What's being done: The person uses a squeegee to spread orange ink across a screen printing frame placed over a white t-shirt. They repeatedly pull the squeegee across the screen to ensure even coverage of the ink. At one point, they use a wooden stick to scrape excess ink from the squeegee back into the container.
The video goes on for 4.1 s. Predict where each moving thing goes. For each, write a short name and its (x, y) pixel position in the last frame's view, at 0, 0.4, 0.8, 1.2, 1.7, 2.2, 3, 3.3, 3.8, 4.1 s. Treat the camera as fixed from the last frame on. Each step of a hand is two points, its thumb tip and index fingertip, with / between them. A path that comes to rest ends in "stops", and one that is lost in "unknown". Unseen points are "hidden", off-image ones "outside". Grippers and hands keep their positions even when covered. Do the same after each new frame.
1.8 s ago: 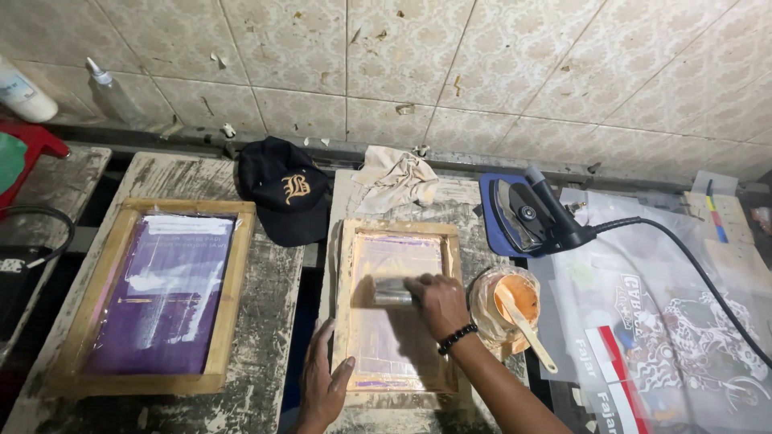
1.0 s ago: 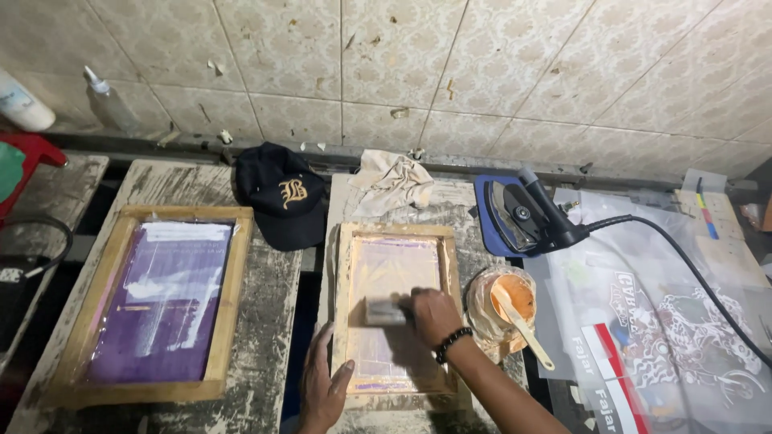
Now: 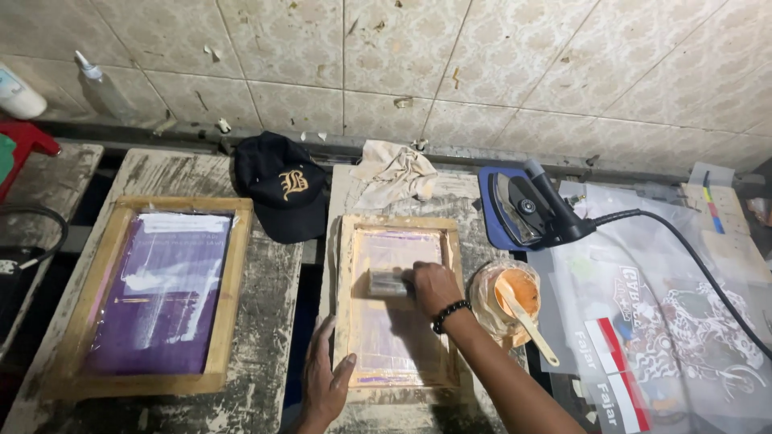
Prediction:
squeegee: (393, 283) (398, 327) (453, 308) (479, 306) (494, 284) (459, 281) (394, 299) (392, 259) (394, 276) (396, 302)
left hand: (350, 353)/(334, 317) (354, 355)/(331, 319) (351, 365)/(333, 323) (350, 364)/(332, 321) (354, 334)/(330, 292) (352, 348)/(331, 311) (343, 359)/(332, 324) (361, 375)/(338, 328) stops
right hand: (408, 280)/(405, 281) (425, 328)/(421, 329) (460, 336)/(456, 329) (483, 334)/(481, 328) (490, 302)/(490, 298) (463, 294)/(462, 290) (407, 298)/(402, 294) (406, 257)/(402, 257) (408, 278)/(405, 268) (412, 296)/(405, 290)

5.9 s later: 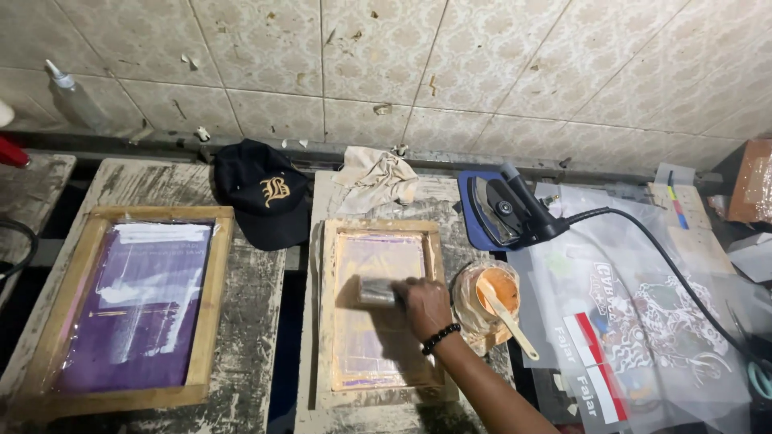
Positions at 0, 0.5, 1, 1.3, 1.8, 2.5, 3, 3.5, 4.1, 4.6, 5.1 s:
squeegee: (382, 292) (384, 273) (379, 312) (381, 286) (379, 265) (402, 313) (457, 292) (476, 253) (395, 269) (377, 295) (373, 274)
wooden screen frame with orange ink: (384, 309) (384, 309) (384, 309) (384, 309) (384, 309) (384, 309) (385, 307) (399, 286) (384, 307) stops
right hand: (404, 293)/(398, 297) (404, 276)/(392, 276) (400, 303)/(394, 305) (388, 298)/(387, 279) (398, 263)/(394, 271) (420, 335)/(420, 321) (469, 323)/(466, 307) (475, 276)/(478, 265) (409, 283)/(406, 279) (394, 306)/(383, 290) (386, 273)/(387, 278)

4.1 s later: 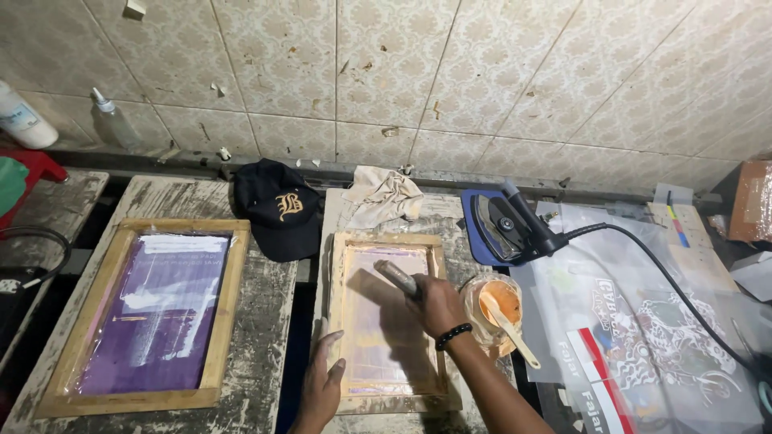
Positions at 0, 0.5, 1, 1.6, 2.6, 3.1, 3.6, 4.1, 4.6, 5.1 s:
squeegee: (401, 281) (383, 308) (379, 286) (386, 313) (384, 305) (379, 290) (382, 295) (379, 277) (385, 280) (381, 264)
right hand: (413, 295)/(411, 291) (399, 319)/(388, 303) (392, 285)/(392, 291) (394, 318)/(391, 306) (394, 311)/(388, 298) (397, 289)/(395, 298) (391, 310)/(388, 287) (398, 273)/(395, 282) (396, 289)/(390, 277) (402, 265)/(396, 270)

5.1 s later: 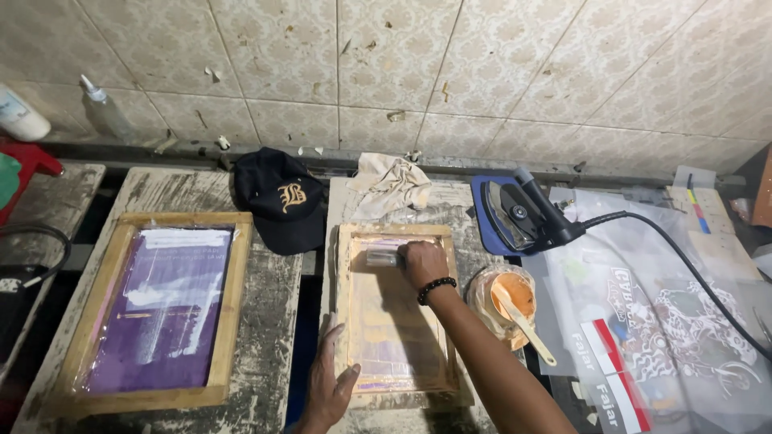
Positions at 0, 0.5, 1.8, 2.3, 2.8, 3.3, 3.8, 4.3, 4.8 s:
squeegee: (388, 258) (389, 307) (473, 302) (485, 259) (443, 274) (393, 279) (393, 280) (391, 330) (391, 305)
wooden screen frame with orange ink: (396, 312) (396, 312) (401, 318) (407, 297) (402, 314) (396, 314) stops
left hand: (355, 363)/(343, 326) (354, 362)/(344, 324) (348, 370)/(355, 337) (355, 331)/(358, 301) (351, 357)/(350, 334) (344, 365)/(346, 333) (346, 360)/(344, 331) (348, 362)/(341, 330) (350, 367)/(343, 331)
right hand: (409, 258)/(403, 264) (411, 305)/(407, 311) (481, 322)/(475, 303) (491, 285)/(490, 264) (453, 291)/(461, 275) (410, 280)/(401, 270) (408, 272)/(401, 272) (411, 317)/(410, 325) (402, 297)/(397, 295)

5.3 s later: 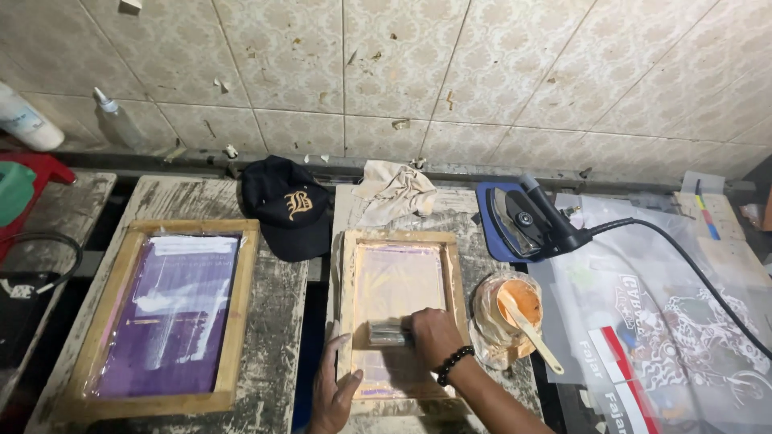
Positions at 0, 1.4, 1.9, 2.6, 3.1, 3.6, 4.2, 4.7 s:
squeegee: (392, 334) (394, 289) (392, 273) (398, 312) (391, 280) (398, 341) (464, 307) (490, 276)
wooden screen frame with orange ink: (401, 319) (401, 319) (401, 319) (401, 319) (401, 319) (401, 319) (402, 317) (418, 302)
left hand: (357, 366)/(349, 329) (357, 364)/(349, 329) (358, 365)/(351, 327) (360, 365)/(350, 327) (360, 365)/(351, 327) (360, 364)/(348, 326) (351, 370)/(357, 333) (365, 347)/(370, 314)
right hand: (414, 313)/(412, 324) (401, 302)/(398, 282) (407, 268)/(406, 275) (411, 311)/(405, 299) (408, 273)/(407, 281) (425, 339)/(419, 342) (474, 336)/(477, 311) (490, 301)/(488, 278)

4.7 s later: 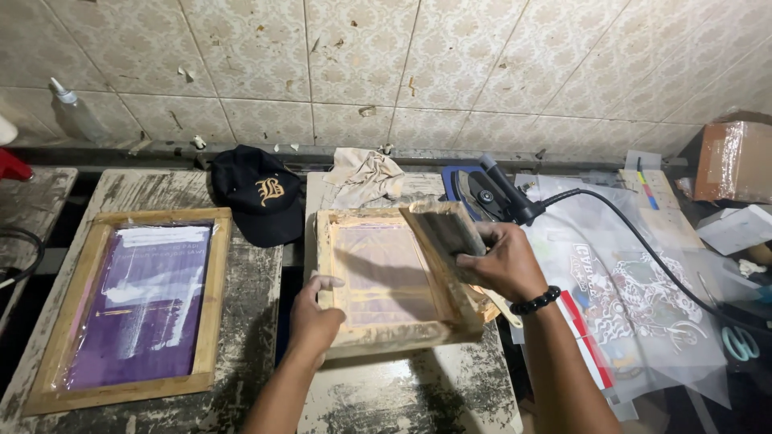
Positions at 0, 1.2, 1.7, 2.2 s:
squeegee: (449, 242) (379, 320) (375, 268) (381, 241)
wooden screen frame with orange ink: (388, 278) (378, 295) stops
left hand: (340, 324)/(343, 293) (327, 350)/(326, 328) stops
right hand: (450, 265)/(447, 244) (390, 326)/(383, 307) (385, 273)/(380, 257) (387, 240)/(389, 236)

